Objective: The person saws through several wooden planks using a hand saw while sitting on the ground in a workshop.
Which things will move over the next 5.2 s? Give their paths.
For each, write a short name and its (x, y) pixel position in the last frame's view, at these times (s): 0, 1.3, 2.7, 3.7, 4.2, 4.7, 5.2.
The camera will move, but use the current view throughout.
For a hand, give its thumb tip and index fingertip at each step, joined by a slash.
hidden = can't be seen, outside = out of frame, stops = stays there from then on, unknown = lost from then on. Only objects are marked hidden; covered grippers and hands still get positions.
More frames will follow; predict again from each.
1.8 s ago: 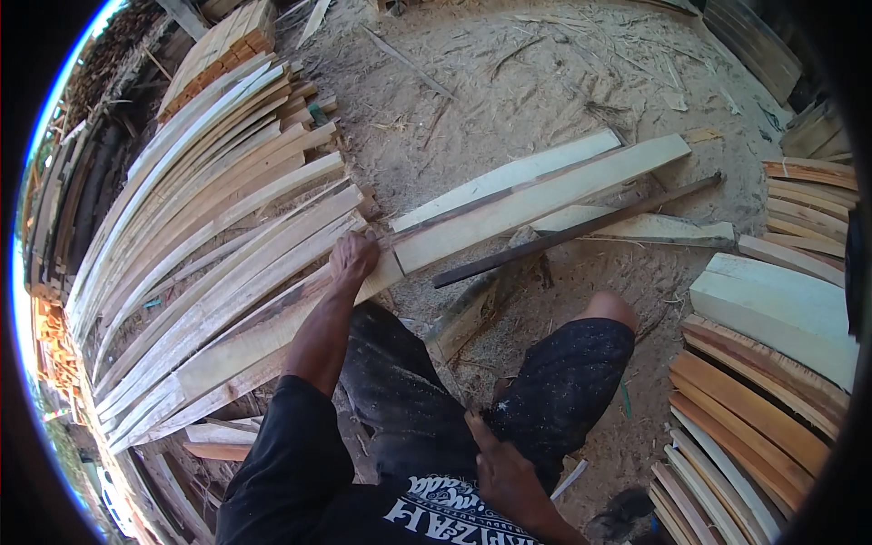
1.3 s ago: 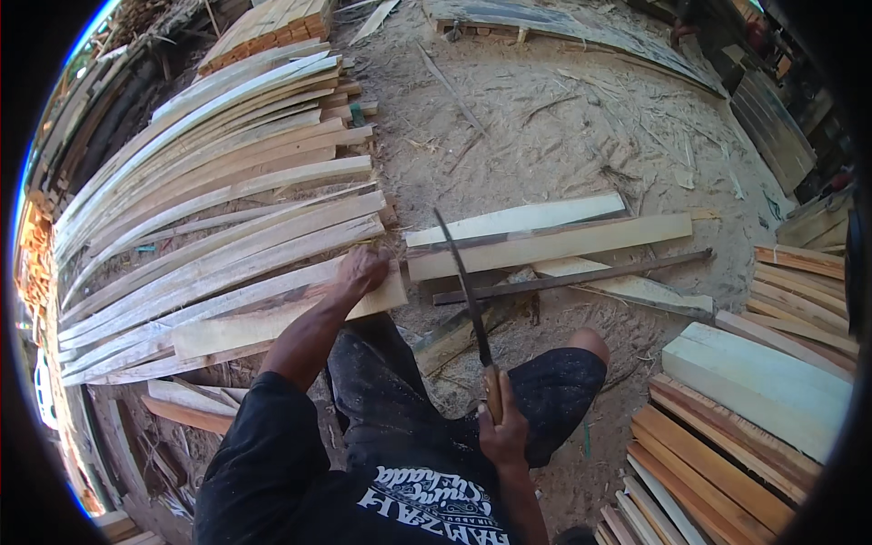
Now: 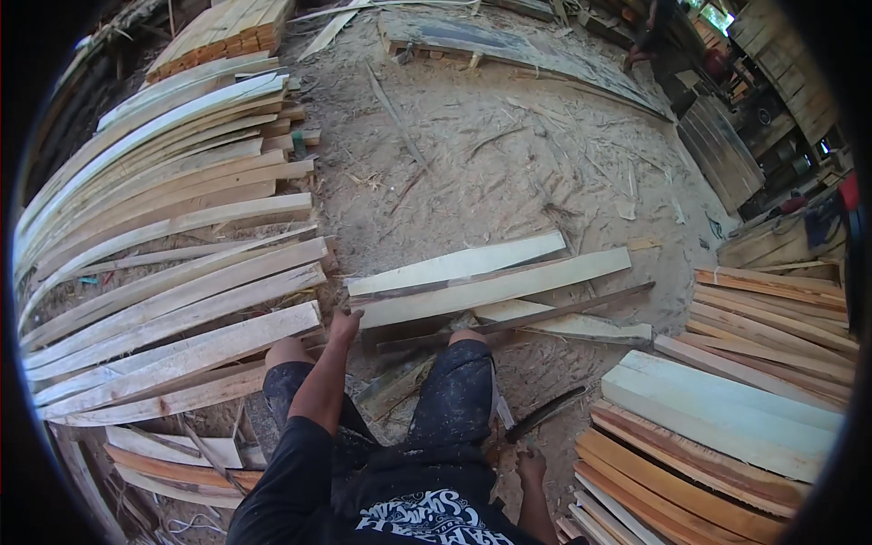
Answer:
pale plank with bark edge: (497, 289) (159, 112) hidden hidden hidden hidden hidden
long pale rough plank: hidden hidden hidden (134, 208) (178, 301) (176, 345) (170, 355)
left hand: (361, 310)/(343, 306) (222, 262)/(247, 251) (259, 274)/(240, 280) (260, 277)/(242, 281) (149, 335)/(167, 306) (207, 351)/(221, 336) (364, 403)/(379, 378)
right hand: (520, 454)/(527, 448) (239, 177)/(243, 175) (303, 195)/(306, 187) (254, 203)/(241, 186) (435, 342)/(430, 336) (429, 378)/(435, 362) (363, 410)/(372, 386)

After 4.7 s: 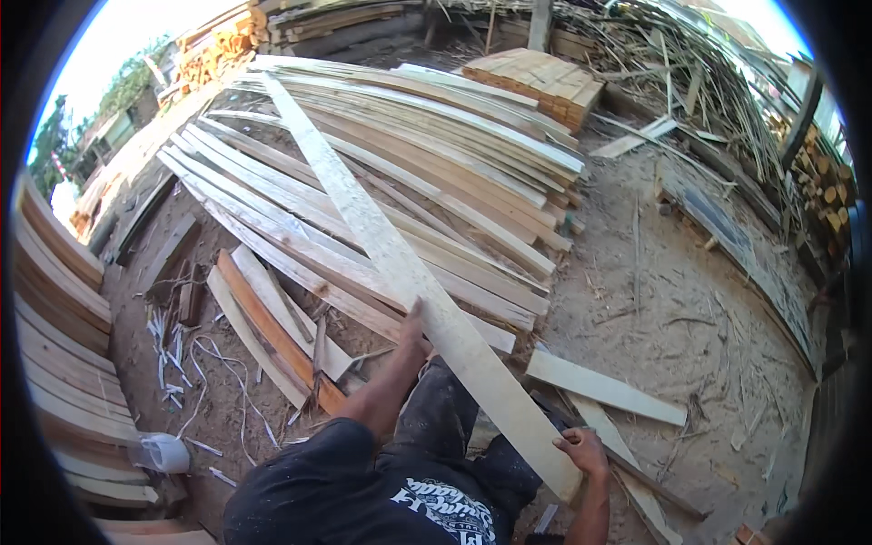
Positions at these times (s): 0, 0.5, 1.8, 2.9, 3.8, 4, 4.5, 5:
dark brown measuring stick: (634, 471) (634, 471) (634, 471) (634, 471) (661, 480) (676, 487) (633, 277) (338, 338)
long pale rough plank: (402, 272) (381, 273) (509, 417) (609, 396) (583, 418) (572, 433) (525, 404) (525, 404)
left hand: (418, 298)/(431, 299) (495, 425)/(516, 418) (372, 279)/(398, 282) (396, 258)/(412, 259) (502, 373)/(511, 381) (498, 406)/(511, 414) (519, 356)/(544, 359) (340, 324)/(352, 331)
right hand: (553, 442)/(562, 437) (496, 427)/(515, 417) (528, 444)/(550, 447) (710, 423)/(713, 435) (616, 467)/(613, 470) (644, 490)/(641, 493) (565, 465)/(574, 436) (472, 436)/(489, 410)

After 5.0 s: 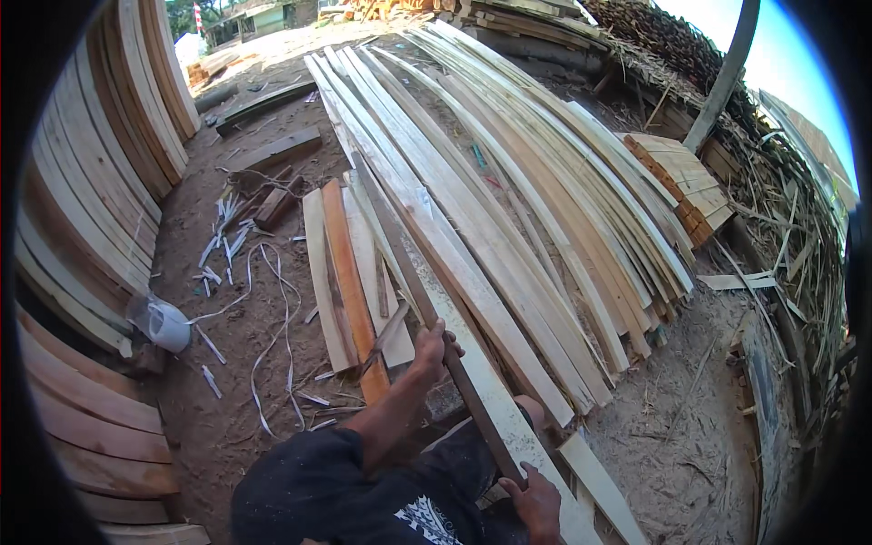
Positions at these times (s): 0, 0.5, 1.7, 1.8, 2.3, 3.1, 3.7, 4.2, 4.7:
hand saw with wooden handle: hidden hidden outside outside (603, 517) (617, 511) (584, 542) outside (552, 537)
dark brown measuring stick: (436, 334) (490, 325) (530, 354) (530, 350) (520, 349) (522, 350) (528, 360) (531, 358) (524, 351)
long pale rough plank: (477, 375) (477, 375) (576, 491) (576, 490) (570, 477) (575, 485) (580, 492) (589, 493) (591, 483)
left hand: (438, 317)/(444, 330) (538, 430)/(549, 392) (539, 459)/(552, 430) (544, 456)/(556, 427) (547, 455)/(554, 431) (544, 455)/(552, 431) (546, 455)/(555, 432) stops
right hand: (502, 484)/(526, 468) (551, 483)/(558, 463) outside outside (545, 500)/(556, 498) (554, 489)/(570, 488) (500, 528)/(524, 527) outside/(509, 542) outside

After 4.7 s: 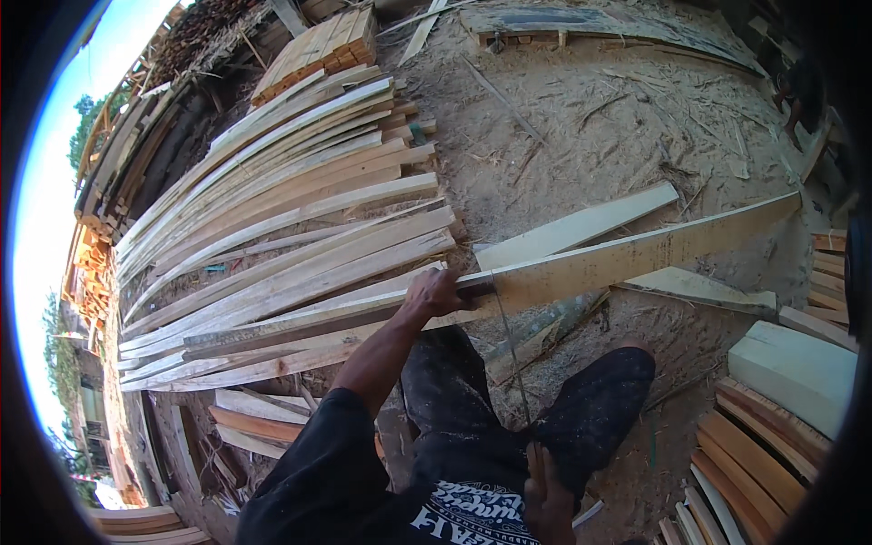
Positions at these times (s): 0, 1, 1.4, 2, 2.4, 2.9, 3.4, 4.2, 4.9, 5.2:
hand saw with wooden handle: (518, 381) (518, 367) (509, 311) (496, 322) (511, 392) (529, 403) (601, 361) hidden hidden hidden
dark brown measuring stick: (327, 322) (351, 334) (353, 337) (344, 343) (350, 334) (352, 332) (359, 372) (385, 415) (320, 426) (320, 426)
long pale rough plank: (497, 286) (517, 288) (522, 294) (500, 300) (503, 288) (657, 287) stops
sawn pale rough plank piece: hidden hidden hidden hidden hidden (345, 321) (353, 359) (340, 390) (203, 77) hidden
left hand: (475, 310)/(456, 288) (468, 311)/(446, 290) (478, 312)/(459, 288) (471, 308)/(459, 291) (474, 305)/(457, 286) (474, 299)/(457, 280) (478, 331)/(462, 340) (317, 381)/(309, 396) (387, 204)/(392, 201) (532, 306)/(519, 289)
right hand: (527, 457)/(541, 428) (506, 427)/(522, 397) (505, 350)/(519, 327) (503, 360)/(518, 336) (529, 474)/(543, 444) (520, 479)/(541, 448) (633, 447)/(633, 427) (523, 392)/(545, 368) (401, 93)/(418, 95) (564, 347)/(563, 340)

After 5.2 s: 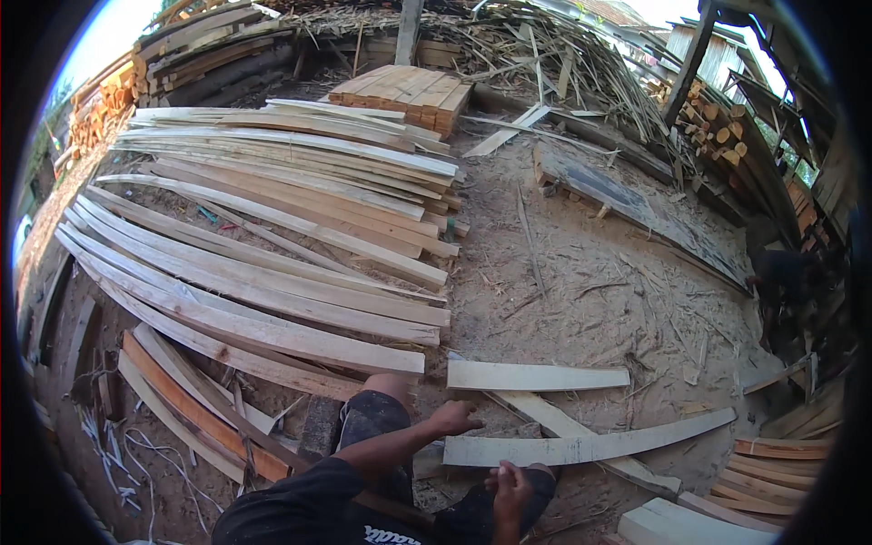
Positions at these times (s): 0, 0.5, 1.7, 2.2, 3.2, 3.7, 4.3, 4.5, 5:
hand saw with wooden handle: hidden (532, 517) (532, 517) (532, 517) (532, 517) (532, 517) (532, 517) (532, 517) (551, 514)
dark brown measuring stick: (293, 459) (293, 459) (322, 474) (280, 468) (406, 407) (391, 402) (401, 407) (410, 390) (340, 391)
long pale rough plank: (599, 447) (613, 451) (397, 418) (397, 418) (431, 434) (409, 442) (432, 448) (456, 421) (449, 387)
left hand: (482, 427)/(473, 408) (454, 472)/(467, 433) (225, 425)/(243, 435) (234, 435)/(258, 433) (459, 428)/(453, 401) (519, 423)/(506, 410) (546, 433)/(528, 423) (511, 419)/(494, 408) (449, 401)/(432, 383)
right hand: (503, 468)/(501, 462) outside (375, 487)/(386, 473) (470, 506)/(474, 486) (525, 419)/(528, 407) outside outside outside outside

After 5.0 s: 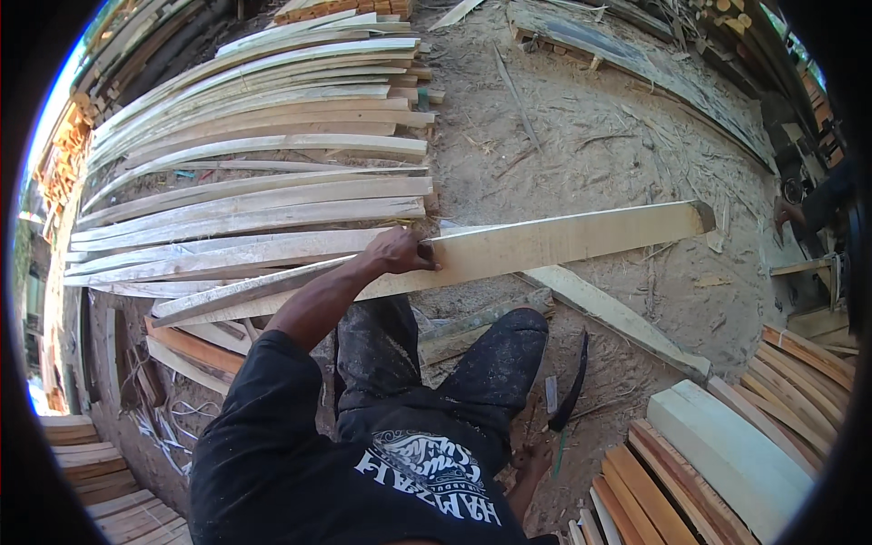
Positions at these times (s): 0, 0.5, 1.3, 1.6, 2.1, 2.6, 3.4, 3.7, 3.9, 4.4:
hand saw with wooden handle: (572, 391) (500, 266) (428, 274) (420, 295) (425, 261) (420, 258) (422, 267) (419, 296) (422, 274) (419, 295)
dark brown measuring stick: (286, 282) (279, 297) (277, 308) (274, 314) (252, 318) (249, 327) (264, 317) stops
long pale rough plank: (450, 260) (450, 253) (446, 257) (441, 264) (439, 243) stops
left hand: (430, 272)/(411, 255) (431, 276)/(420, 254) (416, 285)/(403, 256) (407, 289)/(395, 262) (414, 269)/(404, 246) (406, 282)/(395, 250) (412, 270)/(400, 253) (416, 267)/(405, 250) (412, 267)/(399, 249) (407, 267)/(397, 250)
right hand: (528, 443)/(538, 441) (489, 347)/(516, 322) (428, 317)/(444, 291) (420, 340)/(436, 310) (422, 297)/(433, 267) (415, 321)/(430, 288) (417, 330)/(427, 291) (431, 362)/(438, 321) (426, 343)/(432, 301) (427, 365)/(434, 325)

